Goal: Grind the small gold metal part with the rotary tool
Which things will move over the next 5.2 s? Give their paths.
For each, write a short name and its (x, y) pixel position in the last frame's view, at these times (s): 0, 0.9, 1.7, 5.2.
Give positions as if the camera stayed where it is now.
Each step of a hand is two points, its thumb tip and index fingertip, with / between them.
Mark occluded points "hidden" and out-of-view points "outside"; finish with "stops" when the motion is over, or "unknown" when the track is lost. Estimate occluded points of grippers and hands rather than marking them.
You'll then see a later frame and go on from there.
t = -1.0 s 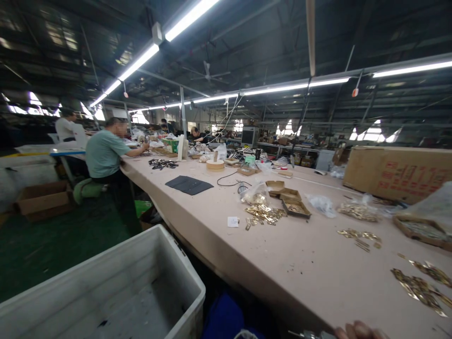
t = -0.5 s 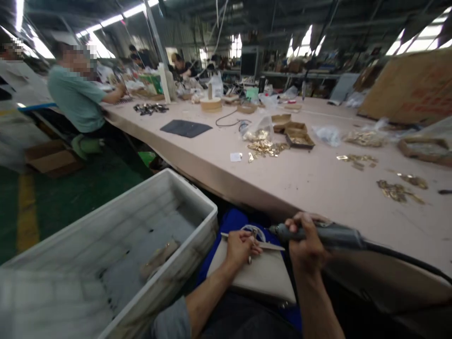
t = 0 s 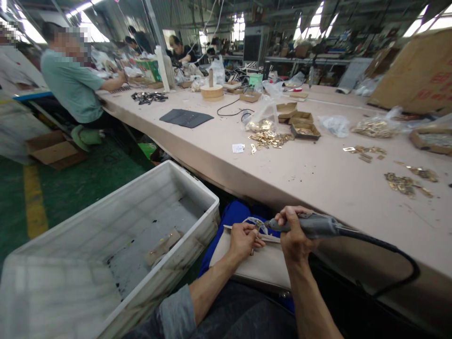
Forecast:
gray corded rotary tool: (304, 226) (288, 222) (373, 182) (369, 178)
beige handbag with gold clasp: (254, 260) (253, 261) (256, 250) (258, 249)
right hand: (289, 207)/(290, 214) (266, 210)/(270, 213) (364, 168)/(369, 172) (359, 167)/(367, 169)

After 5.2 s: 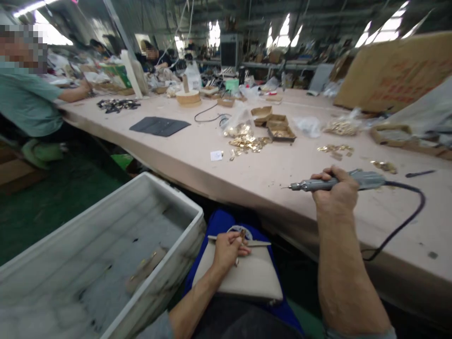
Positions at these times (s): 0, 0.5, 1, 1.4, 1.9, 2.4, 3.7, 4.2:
gray corded rotary tool: (338, 183) (281, 231) (277, 231) (279, 231) (286, 236) (283, 238) (265, 240) (255, 240)
beige handbag with gold clasp: (240, 269) (239, 276) stops
left hand: (244, 239)/(246, 240) (239, 243)/(245, 239) (239, 246)/(246, 240) (242, 241)/(246, 241) (241, 242)/(245, 242) (242, 241)/(245, 244) (241, 249)/(248, 245) (238, 251)/(243, 251)
right hand: (328, 173)/(334, 175) (269, 215)/(277, 223) (266, 216)/(273, 223) (266, 217)/(274, 224) (275, 219)/(281, 226) (272, 221)/(277, 229) (245, 225)/(250, 232) (236, 230)/(241, 236)

